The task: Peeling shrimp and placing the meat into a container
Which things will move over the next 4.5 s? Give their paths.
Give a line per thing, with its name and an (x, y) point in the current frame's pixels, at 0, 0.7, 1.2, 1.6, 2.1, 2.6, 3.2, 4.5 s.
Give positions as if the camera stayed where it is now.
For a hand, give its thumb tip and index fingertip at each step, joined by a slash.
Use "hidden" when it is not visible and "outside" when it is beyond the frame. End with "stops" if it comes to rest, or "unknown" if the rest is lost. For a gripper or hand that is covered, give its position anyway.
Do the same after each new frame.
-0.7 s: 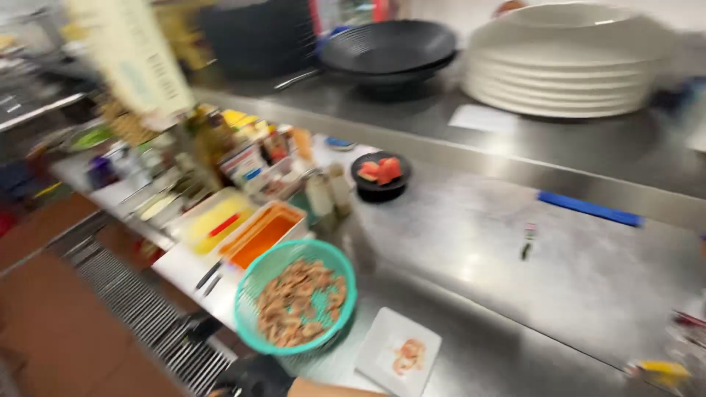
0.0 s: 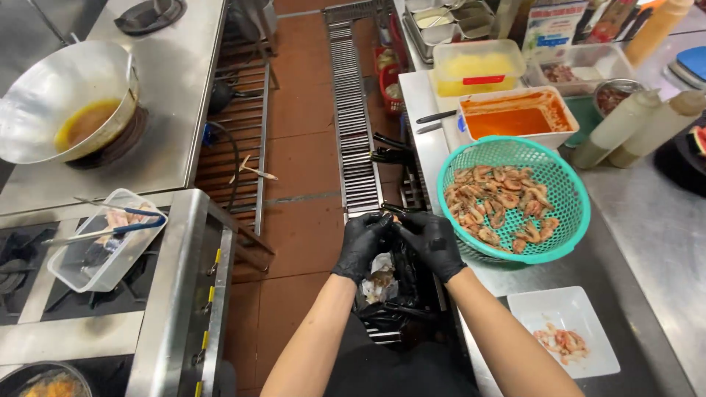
small pink shrimp: (392, 219) (380, 214) (383, 222) (388, 219) (379, 224) (406, 226) (505, 279) hidden
left hand: (398, 214)/(393, 217) (385, 216)/(379, 215) (392, 221)/(393, 217) (402, 225)/(397, 222) (379, 224)/(378, 219) (407, 224)/(402, 225) (462, 257)/(459, 256) (427, 239)/(426, 223)
right hand: (395, 230)/(399, 217) (404, 215)/(409, 212) (392, 222)/(396, 219) (393, 219)/(399, 212) (389, 226)/(393, 215) (406, 233)/(415, 229) (501, 285)/(511, 285) (463, 219)/(472, 218)

